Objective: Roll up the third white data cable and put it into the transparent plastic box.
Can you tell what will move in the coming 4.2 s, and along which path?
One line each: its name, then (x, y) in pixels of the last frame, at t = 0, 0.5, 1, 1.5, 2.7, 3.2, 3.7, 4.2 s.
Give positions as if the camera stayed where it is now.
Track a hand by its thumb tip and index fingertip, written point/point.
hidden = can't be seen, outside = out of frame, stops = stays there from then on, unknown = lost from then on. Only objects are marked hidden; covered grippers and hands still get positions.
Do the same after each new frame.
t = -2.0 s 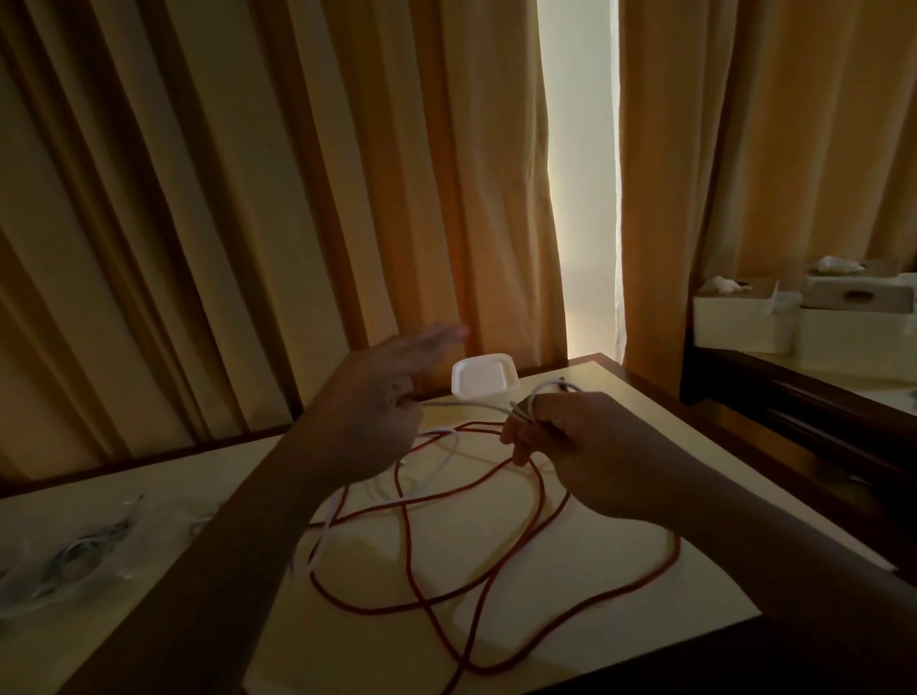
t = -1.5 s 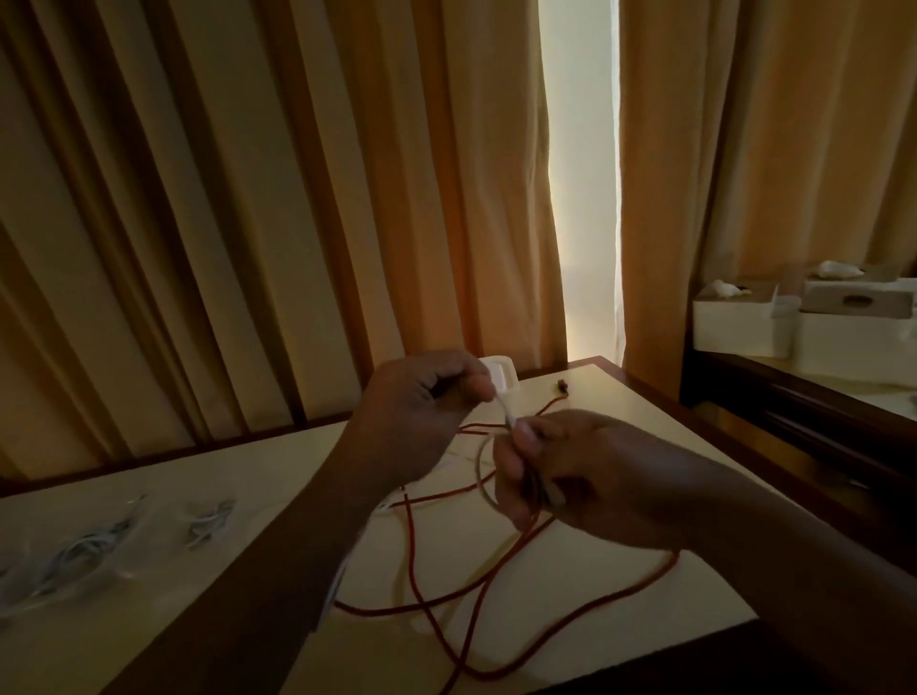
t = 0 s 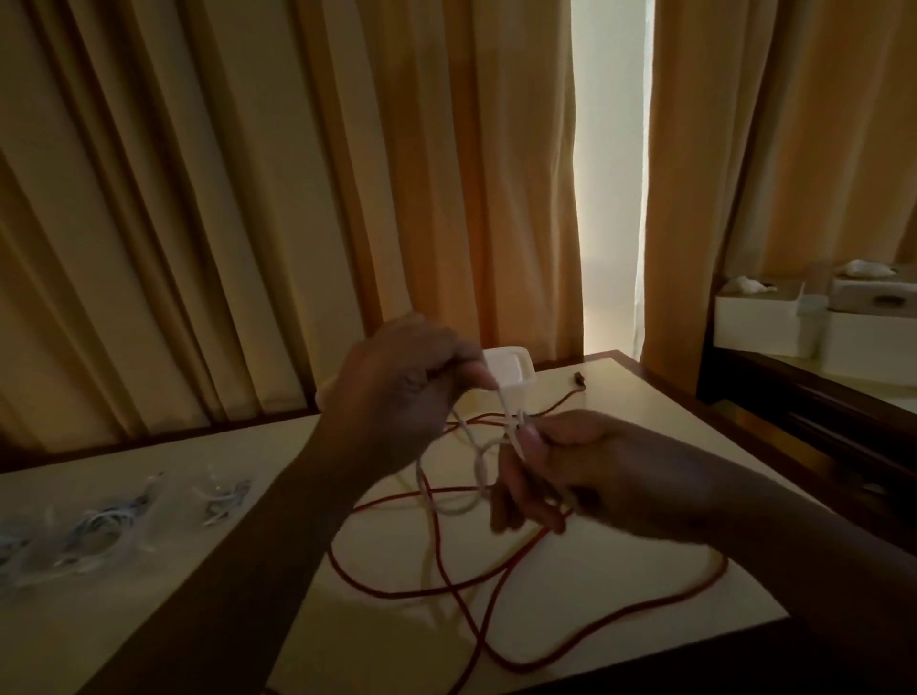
white data cable: (502, 437) (551, 365) (586, 420) (565, 388) (556, 415) (592, 306) (511, 374) (506, 395)
left hand: (479, 367)/(487, 367) (560, 468)/(554, 438) (390, 388)/(401, 408) (576, 373)/(565, 376) (542, 408)/(551, 413) (565, 422)/(588, 414) (485, 364)/(496, 371) (496, 376)/(505, 379)
right hand: (518, 426)/(517, 485) (538, 413)/(521, 375) (596, 416)/(602, 440) (560, 388)/(547, 410) (564, 411)/(555, 447) (568, 321)/(546, 326) (502, 380)/(498, 407) (523, 368)/(516, 384)

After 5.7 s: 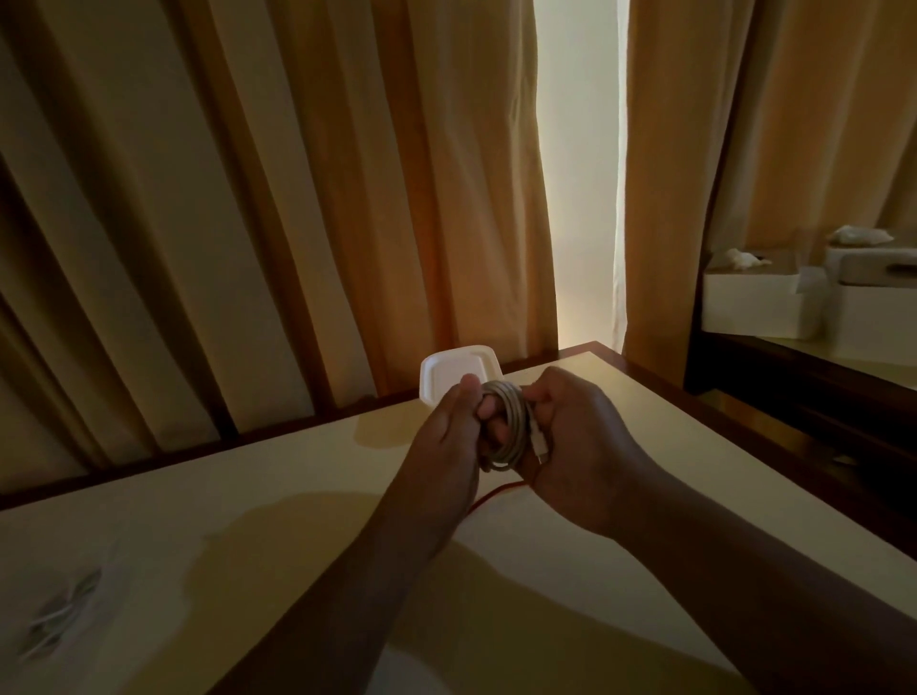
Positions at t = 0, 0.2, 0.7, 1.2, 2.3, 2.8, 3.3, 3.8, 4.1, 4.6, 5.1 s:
white data cable: (509, 424) (484, 420) (474, 417) (483, 420) (483, 421) (481, 421) (476, 418) (487, 414) (487, 414) (484, 408) (502, 421)
left hand: (479, 373)/(503, 384) (463, 375)/(487, 384) (451, 378)/(458, 381) (457, 379)/(480, 384) (458, 374)/(484, 388) (457, 372)/(482, 387) (455, 369)/(462, 360) (477, 398)/(476, 369) (468, 392)/(483, 367) (475, 404)/(486, 370) (489, 411)/(505, 380)
right hand: (519, 391)/(486, 403) (499, 391)/(484, 400) (484, 408)/(479, 410) (494, 410)/(472, 413) (484, 414)/(474, 408) (483, 418)/(475, 408) (492, 397)/(474, 401) (515, 389)/(501, 400) (509, 399)/(483, 399) (484, 412)/(480, 386) (564, 364)/(555, 365)

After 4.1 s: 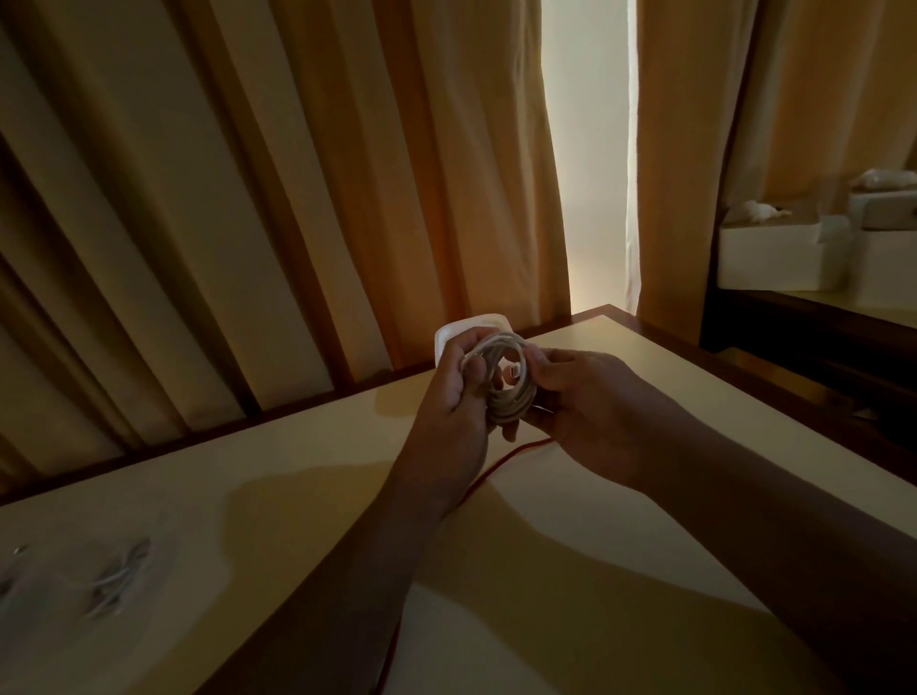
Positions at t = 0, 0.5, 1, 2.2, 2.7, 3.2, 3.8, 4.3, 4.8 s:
white data cable: (504, 377) (501, 372) (519, 384) (496, 375) (499, 360) (504, 363) (515, 371) (526, 376) (532, 375)
left hand: (484, 356)/(498, 331) (492, 368)/(501, 335) (506, 374)/(521, 343) (483, 359)/(491, 336) (528, 374)/(498, 328) (498, 356)/(507, 324) (510, 369)/(514, 325) (540, 388)/(534, 335) (518, 369)/(534, 348)
right hand: (525, 361)/(499, 363) (501, 375)/(496, 350) (579, 324)/(570, 326) (522, 377)/(506, 360) (526, 358)/(507, 356) (525, 351)/(506, 342) (538, 337)/(540, 332) (540, 326)/(522, 332) (541, 365)/(530, 343)

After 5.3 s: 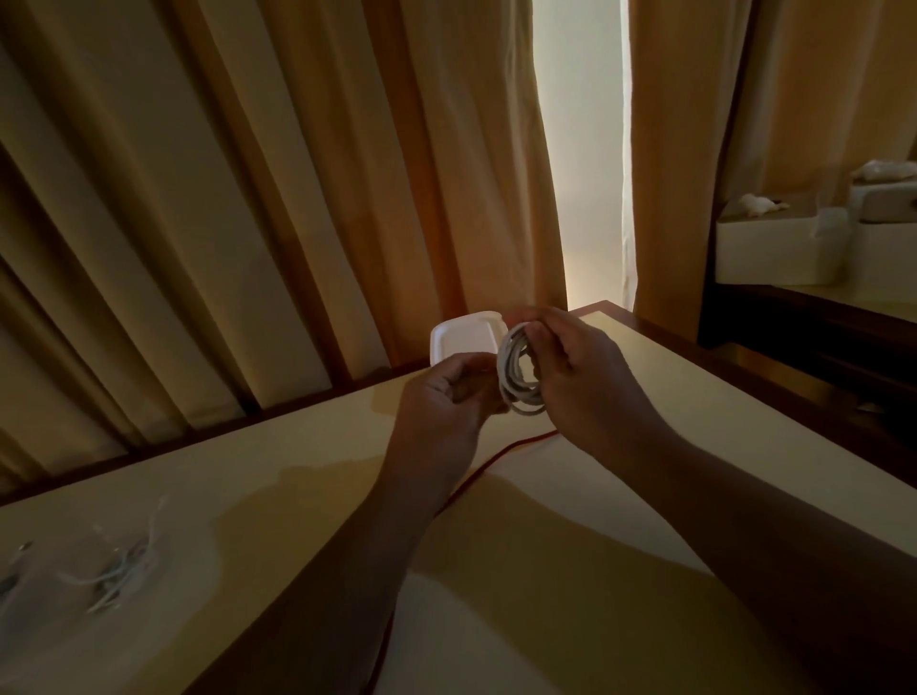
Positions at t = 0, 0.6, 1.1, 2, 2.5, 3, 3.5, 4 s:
white data cable: (521, 368) (521, 359) (527, 372) (526, 374) (524, 382) (520, 377) (513, 389) (522, 387)
left hand: (499, 380)/(507, 360) (522, 366)/(525, 359) (515, 369)/(522, 374) (507, 370)/(511, 360) (513, 356)/(515, 345) (505, 375)/(504, 346) (502, 392)/(510, 349) (544, 405)/(519, 348)
right hand: (531, 321)/(510, 319) (534, 328)/(518, 318) (538, 333)/(523, 333) (538, 328)/(518, 338) (523, 339)/(506, 334) (519, 340)/(516, 329) (510, 351)/(505, 335) (519, 348)/(514, 332)

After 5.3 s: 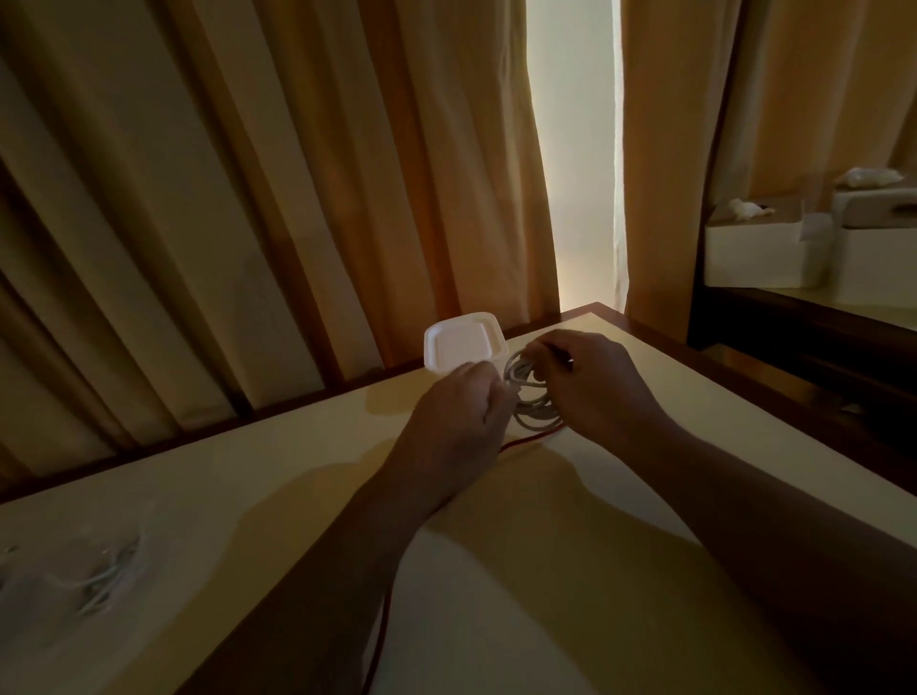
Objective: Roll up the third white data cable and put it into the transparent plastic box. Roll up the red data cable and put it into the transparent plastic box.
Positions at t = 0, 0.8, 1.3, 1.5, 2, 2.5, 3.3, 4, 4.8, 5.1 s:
white data cable: (530, 390) (483, 359) (29, 504) outside (61, 594) stops
white plastic lid: (464, 341) (464, 341) (464, 341) (464, 341) (464, 341) (464, 341) (464, 341) (467, 339) (408, 388) (191, 459)
transparent plastic box: hidden hidden (449, 386) (449, 386) (449, 386) (449, 386) (449, 386) (485, 371) (416, 458) (324, 501)
left hand: (506, 377)/(502, 405) (483, 335)/(494, 332) (33, 475)/(61, 457) outside (41, 589)/(94, 543) (28, 553)/(58, 516) outside (459, 347)/(446, 323) (371, 405)/(375, 421) (88, 476)/(108, 479)
right hand: (536, 345)/(525, 344) (500, 314)/(488, 314) (174, 499)/(172, 461) (64, 602)/(77, 541) (76, 635)/(99, 559) (162, 564)/(167, 513) (104, 580)/(92, 514) (508, 354)/(516, 336) (395, 458)/(418, 482) (303, 488)/(343, 441)

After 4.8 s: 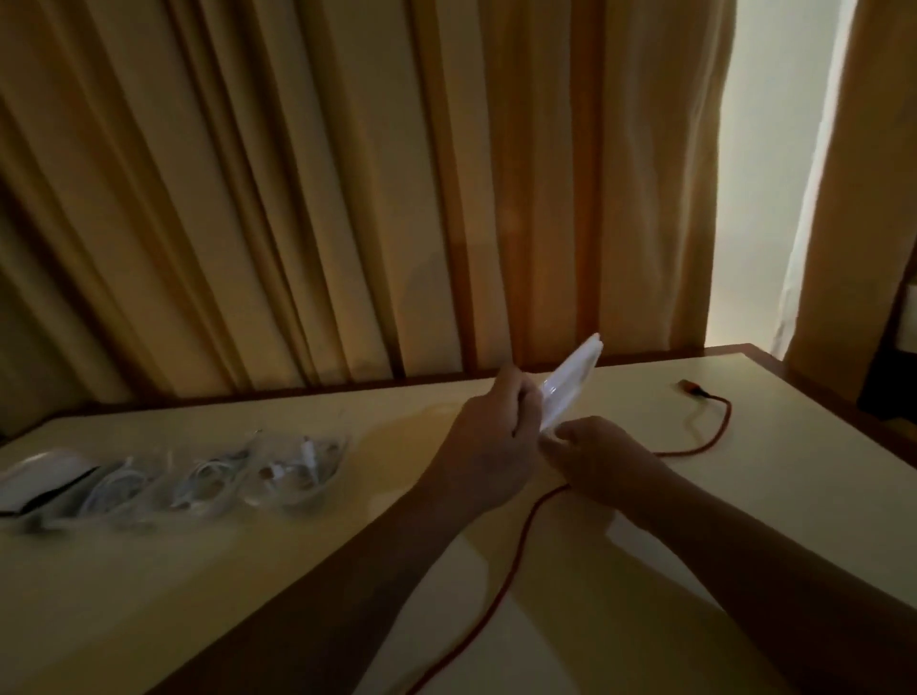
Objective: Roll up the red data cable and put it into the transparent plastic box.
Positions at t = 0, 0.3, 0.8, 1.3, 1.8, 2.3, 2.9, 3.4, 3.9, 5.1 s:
red data cable: (523, 537) (523, 537) (523, 537) (523, 537) (523, 537) (523, 537) (523, 537) (523, 537) (638, 411) (359, 567)
white plastic lid: (569, 381) (420, 391) (47, 462) outside outside outside outside stops
transparent plastic box: (552, 444) (470, 460) (394, 470) hidden hidden hidden hidden hidden hidden (250, 582)
left hand: (542, 386)/(541, 401) (365, 386)/(367, 393) outside outside outside outside (170, 470)/(198, 463) (707, 403)/(675, 451) (601, 415)/(617, 425) (215, 585)/(204, 614)
right hand: (538, 438)/(552, 464) (465, 441)/(495, 414) (416, 449)/(430, 423) outside/(11, 548) outside outside/(8, 610) (268, 506)/(270, 500) (685, 511)/(671, 513) (676, 432)/(667, 432) (204, 669)/outside

